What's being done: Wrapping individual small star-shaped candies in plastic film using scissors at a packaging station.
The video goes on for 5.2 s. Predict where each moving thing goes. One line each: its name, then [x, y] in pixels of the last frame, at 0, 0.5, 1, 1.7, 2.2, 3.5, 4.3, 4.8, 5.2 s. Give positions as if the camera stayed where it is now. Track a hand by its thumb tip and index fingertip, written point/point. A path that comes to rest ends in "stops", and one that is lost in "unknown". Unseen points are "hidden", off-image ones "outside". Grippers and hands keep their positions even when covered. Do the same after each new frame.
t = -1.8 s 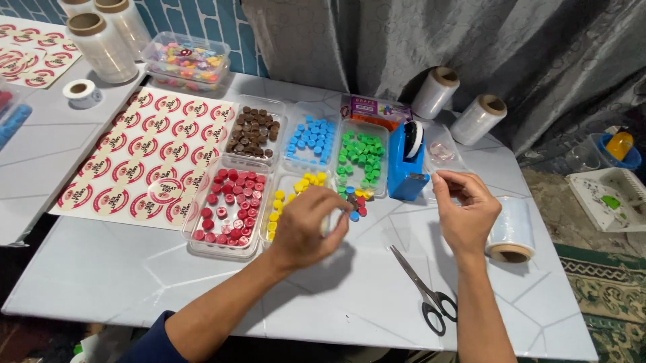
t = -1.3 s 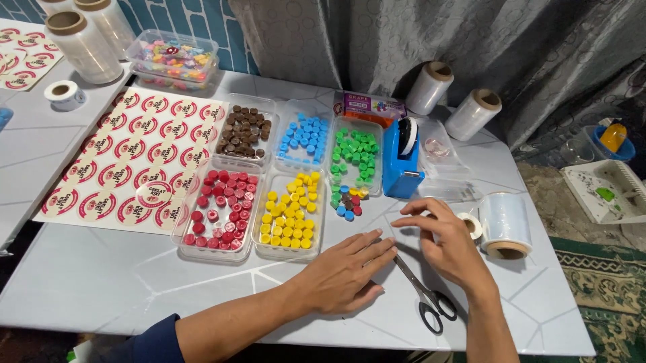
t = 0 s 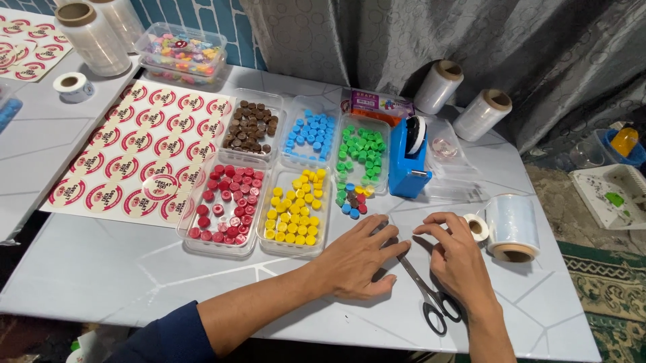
small piece of clear plastic film: [404, 234] [407, 231] [405, 228] [408, 227] [405, 227] [404, 219] [395, 212] [393, 211] [388, 216]
left hand: [398, 279]/[408, 246] [399, 276]/[410, 238] [398, 273]/[407, 229] [400, 274]/[410, 227] [400, 274]/[404, 228] [397, 246]/[399, 194] [384, 227]/[392, 198] [383, 217]/[390, 203] [381, 217]/[389, 200]
right hand: [445, 249]/[417, 233] [421, 247]/[413, 222] [410, 241]/[407, 217] [415, 237]/[414, 216] [408, 240]/[410, 214] [417, 232]/[416, 203] [406, 219]/[404, 185] [404, 224]/[400, 192] [386, 230]/[385, 192]

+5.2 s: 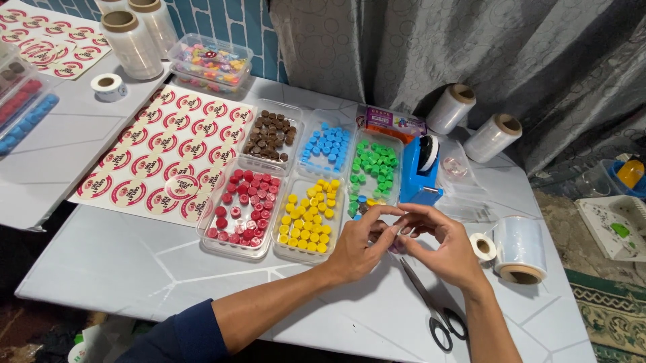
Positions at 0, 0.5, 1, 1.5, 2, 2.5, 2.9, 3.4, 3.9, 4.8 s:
small piece of clear plastic film: [401, 228] [402, 229] [405, 233] [404, 235] [411, 238] [433, 280] [417, 247] [414, 254] [417, 259] [425, 269]
left hand: [395, 227]/[403, 212] [400, 239]/[405, 215] [404, 249]/[412, 228] [402, 252]/[412, 235] [404, 254]/[417, 228] [412, 290]/[437, 284] [407, 267]/[422, 243] [414, 267]/[420, 245] [409, 270]/[419, 253] [412, 286]/[428, 276]
right hand: [398, 241]/[399, 205] [403, 226]/[405, 206] [406, 224]/[408, 208] [408, 220]/[409, 208] [414, 217]/[412, 206] [423, 215]/[413, 209] [428, 258]/[406, 228] [404, 264]/[395, 236] [398, 281]/[380, 242] [430, 222]/[414, 255]

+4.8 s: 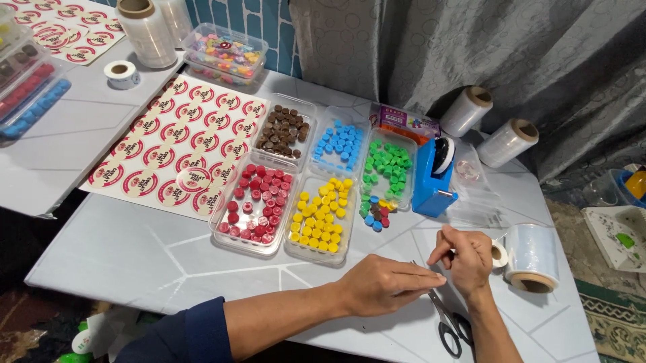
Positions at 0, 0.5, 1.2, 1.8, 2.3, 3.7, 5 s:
small piece of clear plastic film: [439, 274] [435, 271] [433, 273] hidden hidden hidden [412, 239]
left hand: [425, 291]/[443, 282] [422, 284]/[440, 274] [410, 288]/[434, 279] [413, 286]/[415, 287] [412, 282]/[397, 288] [399, 286]/[389, 289] [414, 251]/[424, 240]
right hand: [446, 227]/[427, 259] [442, 192]/[432, 183] [322, 156]/[319, 155] [296, 143]/[296, 146] [289, 158]/[287, 151] [261, 148]/[263, 145] [419, 226]/[423, 220]

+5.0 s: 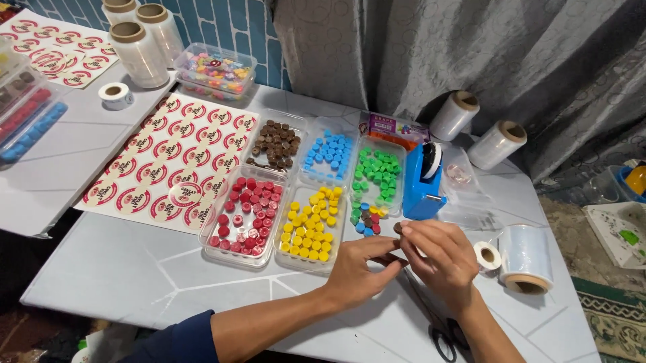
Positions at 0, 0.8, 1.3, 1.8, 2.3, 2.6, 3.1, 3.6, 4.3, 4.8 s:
small piece of clear plastic film: [398, 249] [401, 241] [398, 240] [399, 236] [401, 239] [401, 239] [398, 234] [399, 236] stops
small brown candy: [399, 229] [402, 243] [398, 242] [401, 239] [401, 242] [401, 242] [398, 237] [399, 239] stops
left hand: [401, 261]/[409, 250] [401, 250]/[406, 223] [401, 251]/[406, 225] [401, 250]/[389, 200] [406, 253]/[389, 199] [402, 248]/[387, 202] [396, 241]/[382, 199] [398, 247]/[387, 204] [400, 254]/[397, 212] [398, 251]/[397, 217]
right hand: [403, 236]/[405, 229] [405, 248]/[407, 237] [401, 244]/[415, 232] [401, 244]/[423, 225] [399, 249]/[416, 227] [400, 247]/[407, 220] [396, 253]/[399, 223] [398, 245]/[399, 233] [403, 238]/[400, 234] [404, 239]/[402, 235]

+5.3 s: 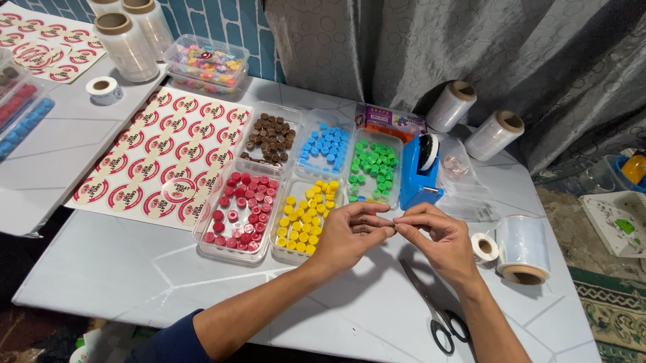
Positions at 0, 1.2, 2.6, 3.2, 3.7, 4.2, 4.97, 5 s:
left hand: [390, 234]/[388, 208] [390, 220]/[386, 204] [390, 224]/[387, 205] stops

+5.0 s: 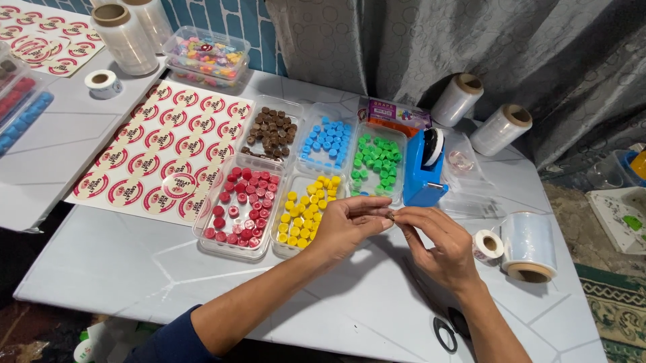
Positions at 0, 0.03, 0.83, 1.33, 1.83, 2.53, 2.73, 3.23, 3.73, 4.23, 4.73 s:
left hand: [391, 226]/[389, 199] [391, 225]/[390, 199] [391, 217]/[388, 201] [390, 213]/[387, 198] [389, 215]/[386, 198] [389, 215]/[386, 198] [390, 216]/[385, 199] [390, 222]/[389, 199] [391, 221]/[392, 202] [396, 237]/[394, 210] [392, 233]/[393, 209]
right hand: [400, 219]/[392, 221] [400, 219]/[392, 220] [398, 222]/[391, 224] [396, 225]/[389, 230] [389, 226]/[386, 231] [390, 225]/[388, 228] [390, 222]/[388, 224] [391, 220]/[392, 224] [393, 222]/[398, 221] [393, 227]/[400, 224] [396, 226]/[410, 218]

